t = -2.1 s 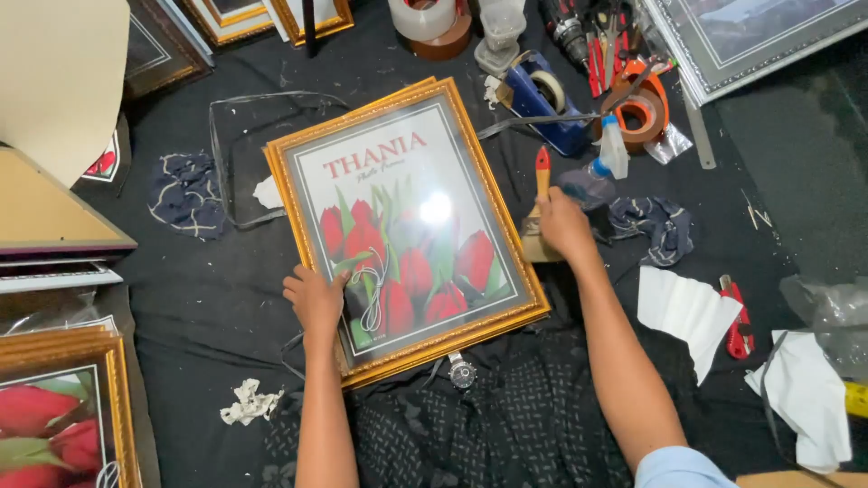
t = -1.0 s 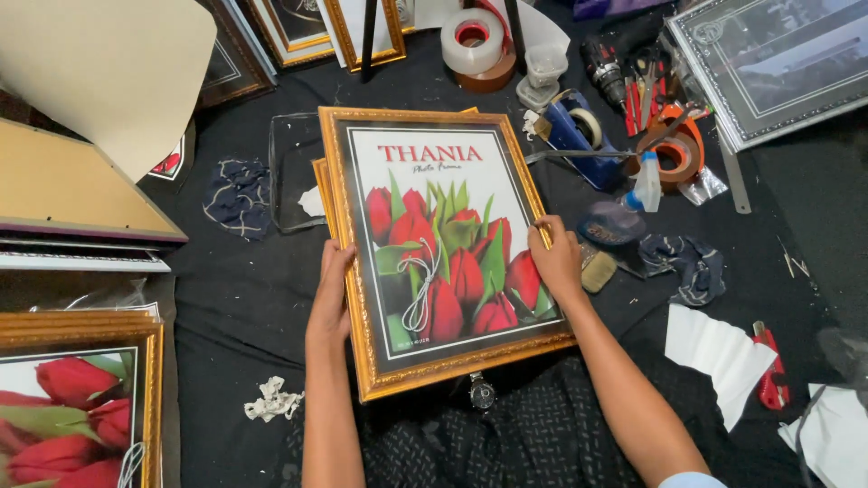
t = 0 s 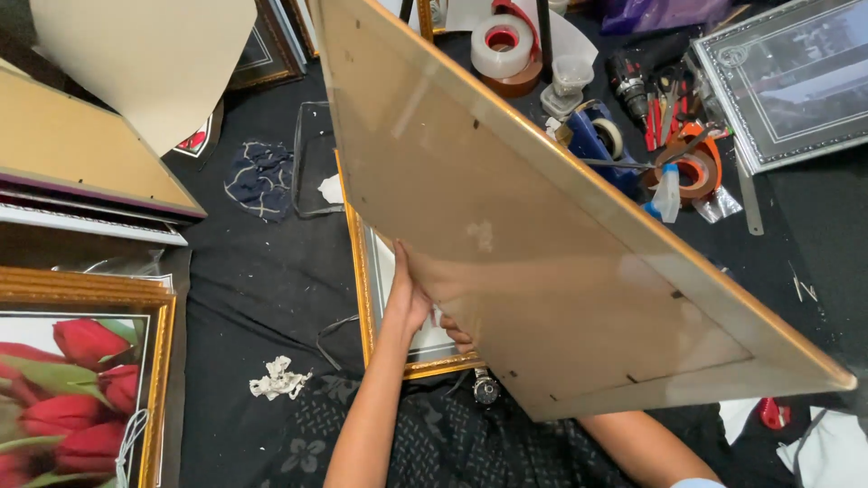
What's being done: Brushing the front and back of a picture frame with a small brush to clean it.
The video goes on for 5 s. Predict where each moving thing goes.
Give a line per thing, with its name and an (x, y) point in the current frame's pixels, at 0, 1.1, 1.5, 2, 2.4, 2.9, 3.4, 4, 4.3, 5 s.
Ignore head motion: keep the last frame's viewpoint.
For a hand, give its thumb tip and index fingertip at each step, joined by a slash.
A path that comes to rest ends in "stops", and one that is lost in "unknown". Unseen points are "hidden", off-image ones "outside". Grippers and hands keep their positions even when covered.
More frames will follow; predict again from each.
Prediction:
gold picture frame with tulip print and tan backing: (536, 244) (475, 260) (465, 254) (461, 254) (455, 250) stops
small paintbrush with red-tipped wooden handle: (594, 269) (594, 269) (594, 269) (594, 269) (573, 260) (582, 232) (591, 242) (519, 330) (577, 329) (619, 322)
left hand: (397, 229)/(427, 236) (362, 261)/(349, 249) (363, 264)/(342, 253) (379, 266)/(363, 240) (402, 293)/(388, 268) (419, 334)/(413, 300) (418, 317)/(385, 278) (404, 309)/(375, 273) (403, 313)/(375, 277) (399, 302)/(383, 278)
right hand: (538, 246)/(539, 242) (568, 259)/(559, 247) (545, 264)/(546, 249) (543, 267)/(548, 264) (585, 257)/(582, 253) (576, 243)/(581, 239) (575, 241)/(576, 234) (503, 319)/(508, 323) (580, 341)/(572, 325) (614, 322)/(608, 317)

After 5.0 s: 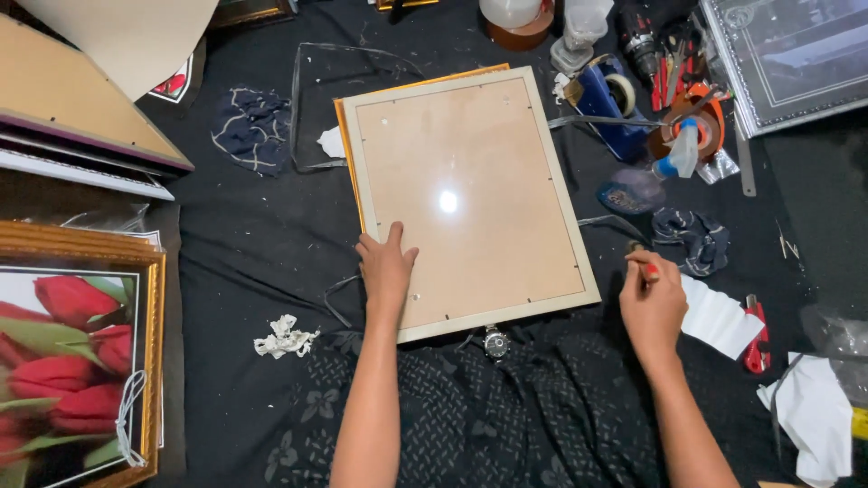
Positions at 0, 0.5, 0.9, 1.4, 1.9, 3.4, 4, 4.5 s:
small paintbrush with red-tipped wooden handle: (644, 264) (435, 313) (560, 216) (476, 232) (512, 211) (601, 156) (380, 179) (540, 149)
left hand: (417, 251)/(400, 228) (401, 242)/(373, 210) (404, 237)/(387, 220) (392, 230)/(379, 207) (397, 232)/(376, 206) (463, 285)/(464, 291) (443, 275)/(430, 269) (435, 262)/(428, 230)
right hand: (636, 266)/(630, 261) (428, 318)/(418, 316) (552, 232)/(549, 219) (464, 225)/(472, 222) (496, 221)/(499, 207) (601, 148)/(596, 143) (369, 172)/(381, 173) (529, 160)/(534, 146)

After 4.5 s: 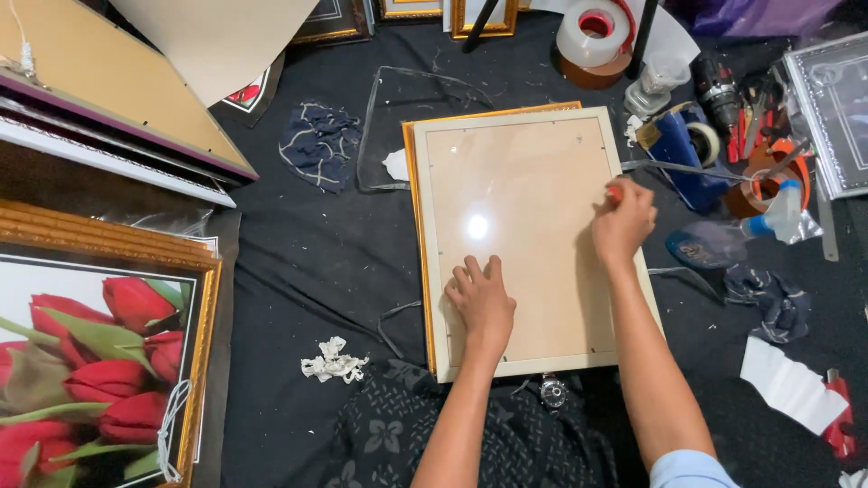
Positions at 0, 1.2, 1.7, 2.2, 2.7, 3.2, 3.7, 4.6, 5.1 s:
small paintbrush with red-tipped wooden handle: (614, 194) (419, 190) (638, 163) (415, 172) (635, 127) (422, 138) (606, 112) (429, 162) (454, 285)
left hand: (500, 303)/(495, 268) (508, 298)/(485, 261) (509, 295)/(486, 252) (517, 294)/(483, 251) (509, 292)/(483, 249) (505, 290)/(478, 253) (506, 287)/(478, 243) (432, 261)/(420, 242) (386, 245)/(371, 237)
right hand: (602, 204)/(610, 190) (412, 196)/(403, 192) (639, 154)/(639, 157) (410, 181)/(402, 181) (643, 129)/(637, 127) (418, 145)/(415, 147) (608, 104)/(602, 99) (431, 174)/(422, 160) (456, 299)/(438, 293)

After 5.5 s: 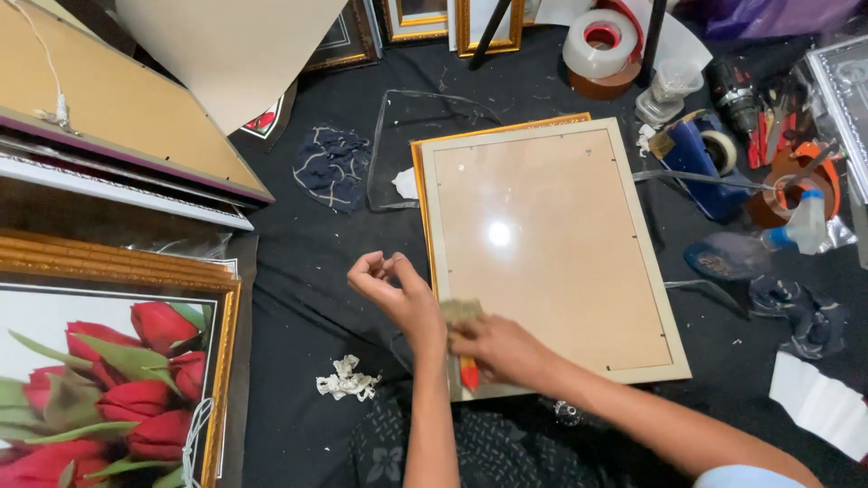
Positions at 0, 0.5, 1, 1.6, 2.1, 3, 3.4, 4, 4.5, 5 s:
small paintbrush with red-tipped wooden handle: (465, 346) (693, 359) (511, 390) (674, 271) (632, 261) (619, 129) (509, 135) (482, 146) (442, 211) (556, 322)
left hand: (398, 258)/(378, 255) (433, 266)/(424, 263) (459, 266)/(442, 262) (545, 324)/(516, 279) (540, 322)/(510, 273) (534, 321)/(503, 269) (529, 318)/(502, 267) (472, 279)/(468, 255) (397, 270)/(388, 249) (392, 276)/(391, 257)
right hand: (483, 362)/(450, 348) (690, 372)/(679, 364) (508, 400)/(500, 394) (672, 263)/(669, 265) (630, 271)/(633, 268) (610, 126)/(608, 123) (503, 136)/(494, 138) (485, 146)/(481, 138) (442, 221)/(433, 211) (551, 324)/(541, 314)

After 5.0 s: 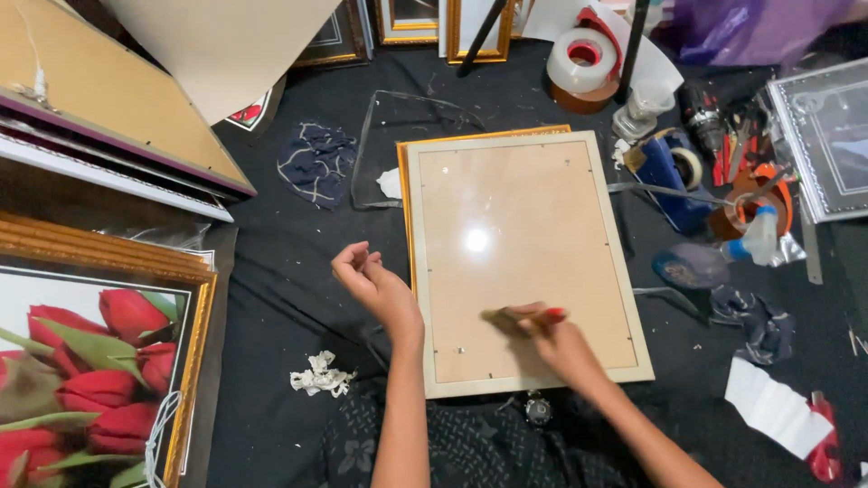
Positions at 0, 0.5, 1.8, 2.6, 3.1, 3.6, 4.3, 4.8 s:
small paintbrush with red-tipped wooden handle: (525, 320) (544, 373) (633, 296) (540, 255) (485, 236) (615, 209) (433, 204) (577, 175)
left hand: (366, 268)/(366, 249) (378, 267)/(380, 253) (386, 265)/(379, 251) (377, 260)/(369, 253) (482, 318)/(474, 320) (493, 303)/(473, 281) (488, 317)/(466, 282) (501, 305)/(472, 269)
right hand: (519, 321)/(511, 312) (536, 387)/(532, 369) (622, 286)/(623, 292) (528, 247)/(527, 244) (484, 241)/(478, 234) (612, 202)/(609, 202) (424, 195)/(427, 197) (577, 179)/(573, 174)

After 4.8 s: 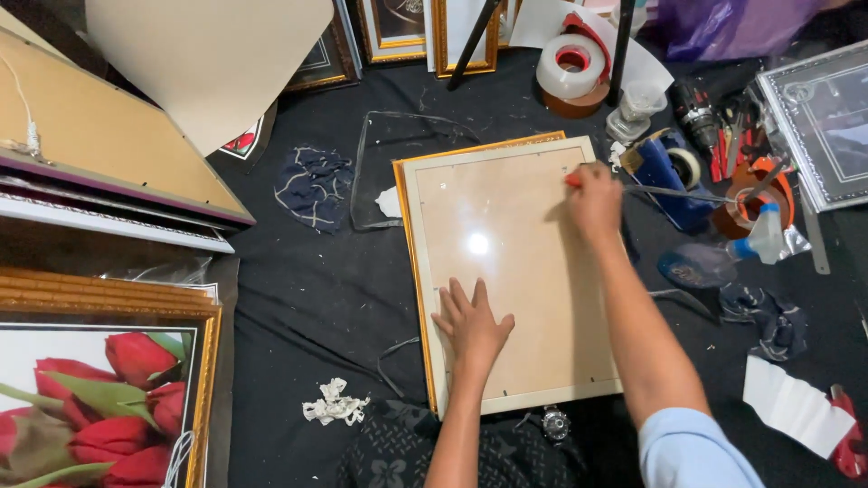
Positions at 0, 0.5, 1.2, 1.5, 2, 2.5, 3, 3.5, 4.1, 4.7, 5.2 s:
small paintbrush with red-tipped wooden handle: (576, 182) (464, 173) (464, 165) (406, 157) (510, 251) (569, 346) (678, 320) (541, 361) (645, 314) (594, 375) (485, 404)
left hand: (512, 320)/(479, 284) (504, 321)/(478, 286) (501, 321)/(480, 284) (491, 330)/(468, 280) (467, 307)/(466, 300) (474, 313)/(462, 291) (466, 314)/(462, 295) (469, 309)/(466, 296) (467, 301)/(465, 285) (450, 287)/(450, 274) (439, 288)/(444, 272)
right hand: (577, 185)/(573, 180) (452, 171)/(465, 172) (470, 165)/(467, 156) (401, 162)/(396, 160) (522, 263)/(499, 254) (562, 355)/(553, 347) (664, 316)/(661, 314) (533, 371)/(524, 362) (632, 316)/(625, 311) (594, 378)/(583, 372) (480, 418)/(468, 407)

